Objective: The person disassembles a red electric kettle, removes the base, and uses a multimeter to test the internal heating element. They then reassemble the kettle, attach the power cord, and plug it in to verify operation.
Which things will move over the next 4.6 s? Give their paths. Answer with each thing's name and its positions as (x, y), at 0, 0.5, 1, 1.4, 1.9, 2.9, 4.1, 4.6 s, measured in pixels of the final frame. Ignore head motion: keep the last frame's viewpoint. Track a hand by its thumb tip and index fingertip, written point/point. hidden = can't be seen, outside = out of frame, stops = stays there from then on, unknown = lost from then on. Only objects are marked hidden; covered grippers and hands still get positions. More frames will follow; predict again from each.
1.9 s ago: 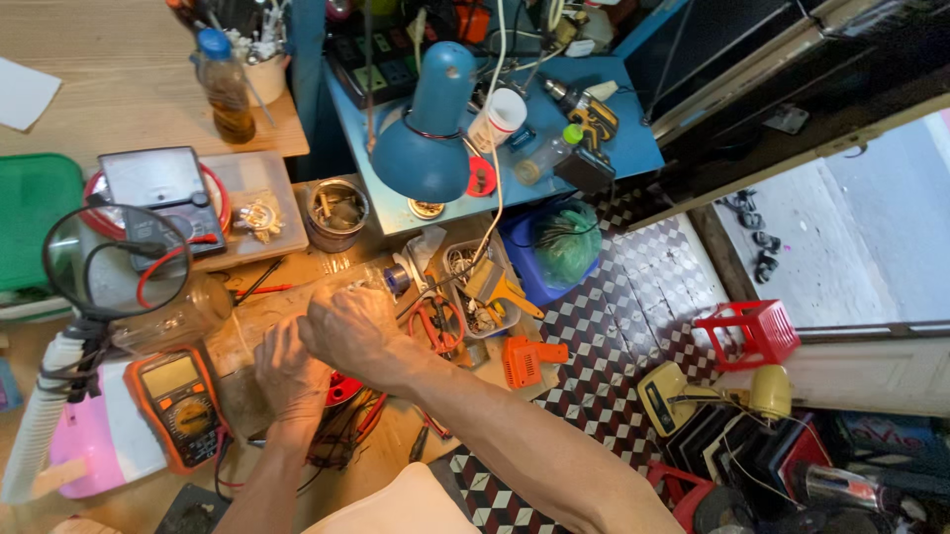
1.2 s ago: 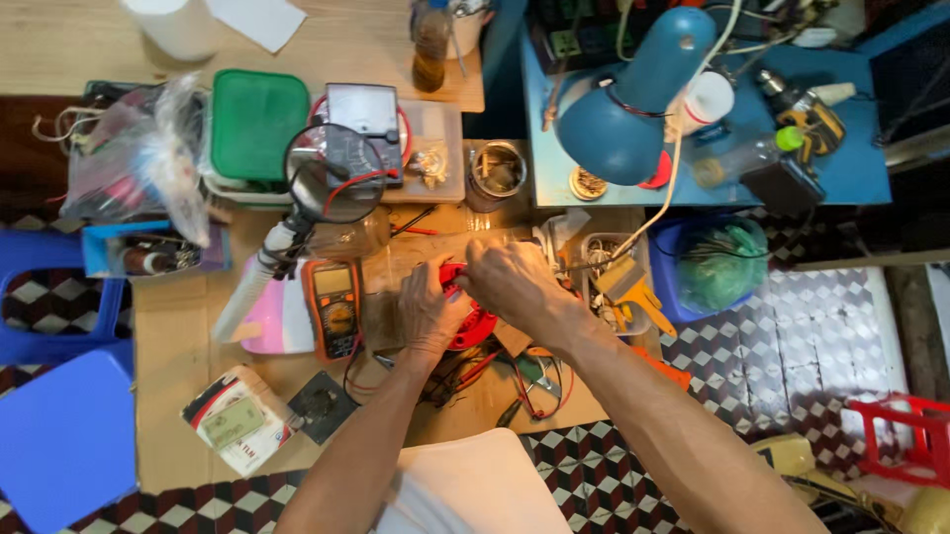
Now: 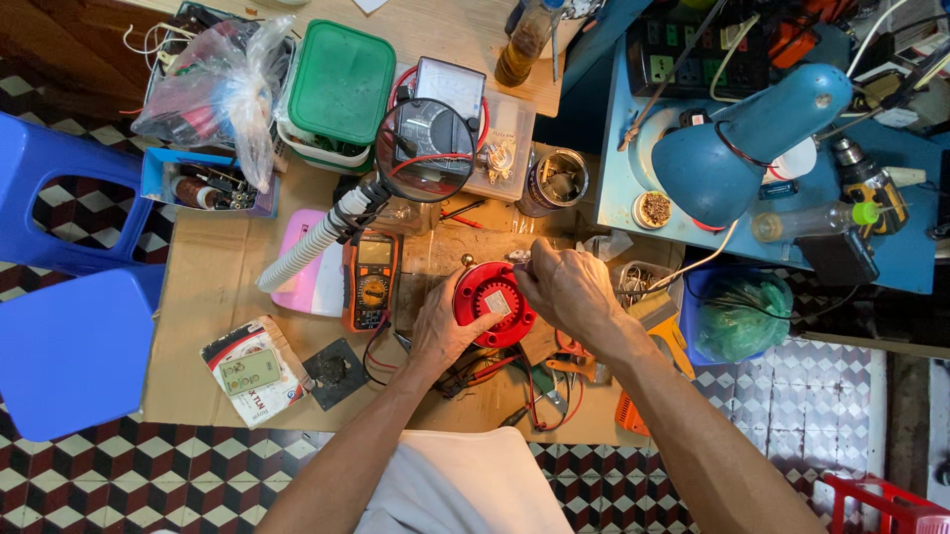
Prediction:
purple-handled screwdriver: hidden hidden (517, 271) (521, 272) (520, 275) (543, 280) hidden (484, 292)
right hand: (516, 270)/(540, 272) (529, 289)/(533, 269) (512, 287)/(540, 276) (511, 283)/(548, 276) (519, 289)/(543, 275) (531, 282)/(561, 287) (500, 319)/(481, 297) (496, 298)/(501, 292)

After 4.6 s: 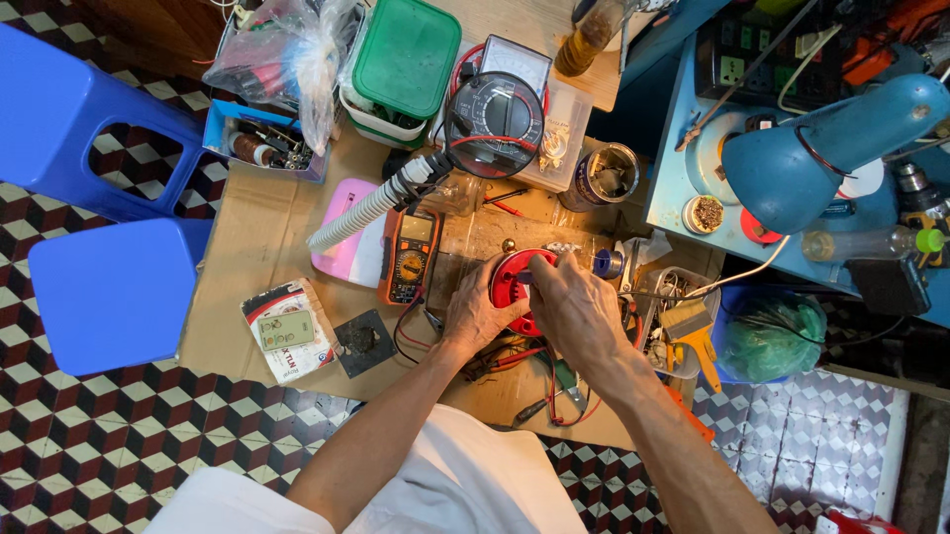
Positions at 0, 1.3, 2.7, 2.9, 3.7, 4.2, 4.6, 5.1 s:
purple-handled screwdriver: (525, 277) (529, 283) hidden (570, 277) (613, 328) hidden hidden hidden
right hand: (537, 285)/(542, 280) (527, 289)/(542, 282) (518, 283)/(533, 274) (574, 291)/(592, 283) (609, 334)/(624, 327) (575, 319)/(583, 303) (572, 321)/(563, 303) (566, 316)/(577, 316)

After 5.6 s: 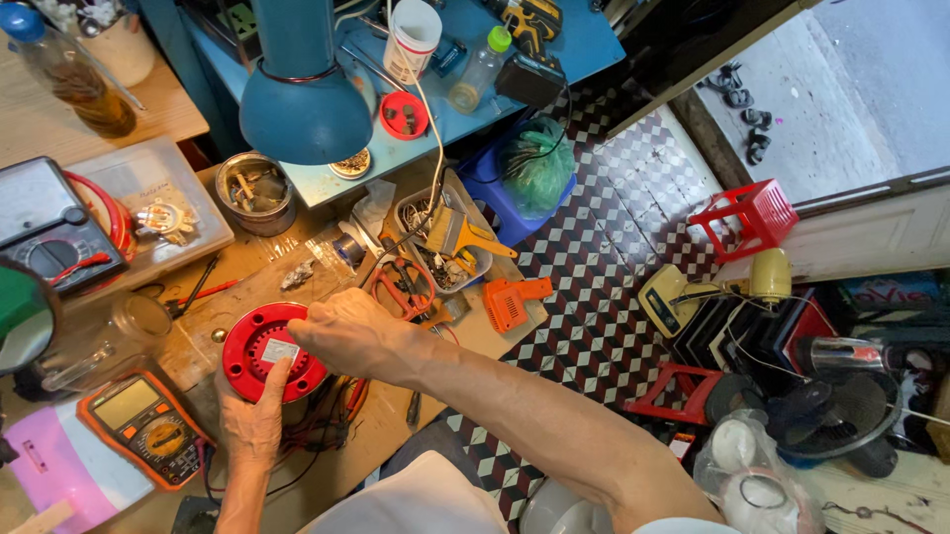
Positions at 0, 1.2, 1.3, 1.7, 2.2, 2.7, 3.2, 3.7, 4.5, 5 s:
red electric kettle: (276, 355) (291, 348) (292, 346) (291, 347) (295, 344) (294, 343) (296, 344) (296, 346) (292, 347) (280, 353)
purple-handled screwdriver: hidden (353, 351) (356, 363) (343, 382) (319, 373) (321, 379) (324, 385) hidden hidden (318, 381)
left hand: (284, 363)/(234, 348) (293, 358)/(249, 339) (294, 358)/(242, 341) (295, 357)/(244, 337) (298, 355)/(248, 339) (299, 357)/(247, 340) (299, 356)/(244, 340) (301, 357)/(240, 343) (293, 356)/(241, 340) (280, 361)/(255, 349)
right hand: (316, 344)/(317, 333) (341, 354)/(366, 344) (338, 371)/(361, 354) (329, 389)/(345, 370) (313, 382)/(325, 371) (340, 385)/(311, 381) (310, 389)/(321, 374) (332, 413)/(298, 387) (318, 409)/(308, 391) (336, 390)/(335, 361)

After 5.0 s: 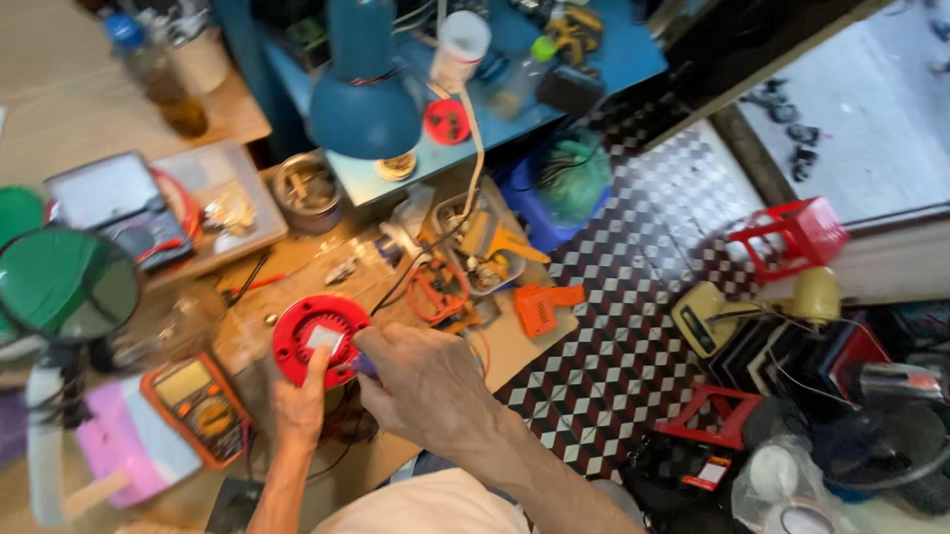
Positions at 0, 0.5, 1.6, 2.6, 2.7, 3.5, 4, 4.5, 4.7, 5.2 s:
red electric kettle: (321, 343) (314, 345) (327, 340) (320, 353) (327, 362) (334, 348) (326, 335) (342, 345) (340, 347) (333, 346)
purple-handled screwdriver: (361, 365) (414, 315) (391, 311) stops
left hand: (321, 350)/(298, 338) (318, 353)/(280, 333) (265, 327)/(293, 328) (268, 358)/(281, 332) (289, 363)/(288, 332) (301, 346)/(293, 318) (279, 322)/(291, 311) (303, 329)/(287, 316) (298, 331)/(284, 317) (285, 332)/(287, 321)
right hand: (377, 374)/(378, 346) (440, 329)/(441, 326) (363, 336)/(359, 315) (382, 341)/(375, 317) (381, 343)/(374, 312) (390, 334)/(392, 312) (345, 351)/(378, 315) (360, 370)/(389, 334) (357, 369)/(388, 334) (341, 374)/(384, 333)

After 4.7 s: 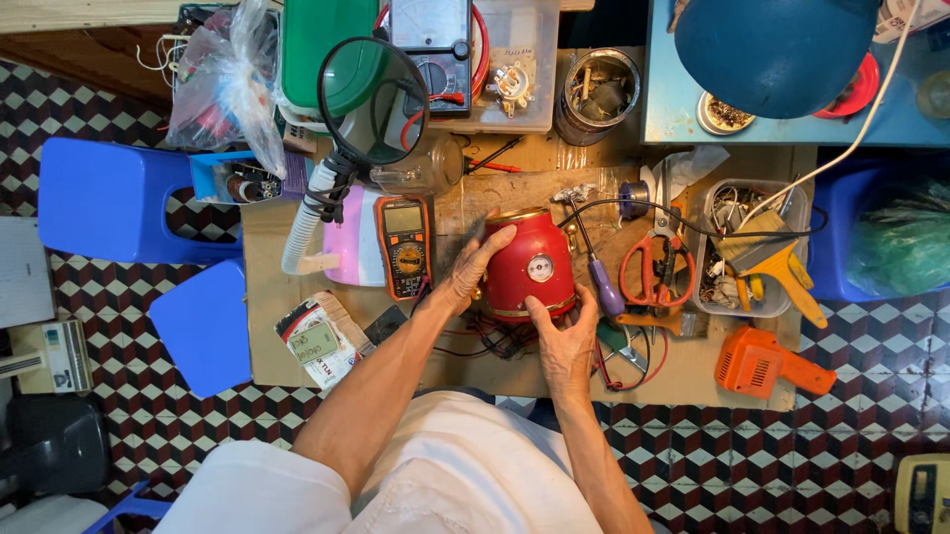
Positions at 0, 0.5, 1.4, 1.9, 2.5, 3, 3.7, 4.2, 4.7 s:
red electric kettle: (527, 267) (522, 263) (519, 263) (521, 270) (527, 253) (525, 248) (512, 248) stops
black power cord with plug: (705, 231) (705, 231) (705, 231) (705, 231) (705, 231) (705, 231) (705, 231) (705, 231) (746, 225)
left hand: (505, 234)/(495, 208) (494, 228)/(496, 214) (489, 228)/(498, 220) (510, 241)/(514, 223) (536, 296)/(506, 211) (537, 285)/(500, 209) (517, 277)/(460, 240) (553, 334)/(506, 317) (565, 363)/(539, 334)
right hand: (532, 300)/(575, 283) (517, 296)/(574, 281) (515, 292)/(572, 278) (532, 309)/(567, 284) (559, 323)/(559, 291) (631, 338)/(635, 326) outside/(936, 285) (823, 292)/(813, 280) (782, 215)/(773, 198)

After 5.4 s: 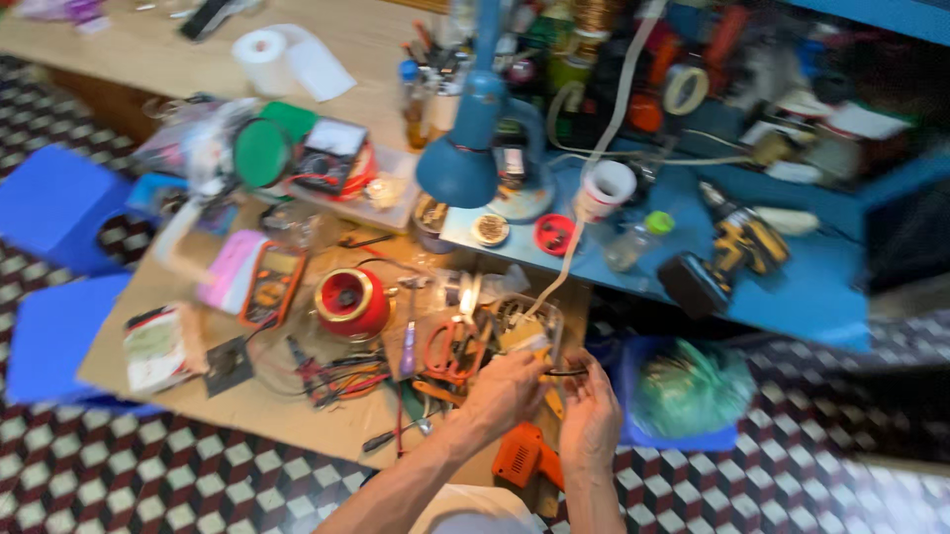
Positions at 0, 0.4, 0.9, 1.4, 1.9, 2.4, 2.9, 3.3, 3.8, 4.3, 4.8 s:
black power cord with plug: (561, 372) (609, 434) (729, 493) (725, 528) (949, 438) (851, 252) (820, 230) (809, 232) (802, 232) (796, 233) (817, 235)
white power strip: (787, 221) (787, 221) (787, 221) (787, 221) (787, 221) (760, 227) (757, 226) (759, 227) (763, 227) (764, 229) (814, 214)
left hand: (549, 387)/(551, 363) (495, 389)/(499, 376) (468, 349)/(473, 330) (560, 380)/(555, 350) (861, 407)/(841, 385) (752, 226)/(743, 209) (749, 226)/(738, 214) (749, 229)/(739, 216) (751, 237)/(742, 222) (750, 243)/(742, 226) (790, 252)/(795, 233)
right hand: (600, 370)/(587, 359) (792, 480)/(775, 466) outside (914, 506)/(867, 494) (868, 423)/(880, 409) (815, 275)/(806, 277) (793, 253)/(780, 261) (779, 247)/(772, 252) (770, 250)/(767, 254) (767, 250)/(766, 246) (807, 286)/(825, 268)

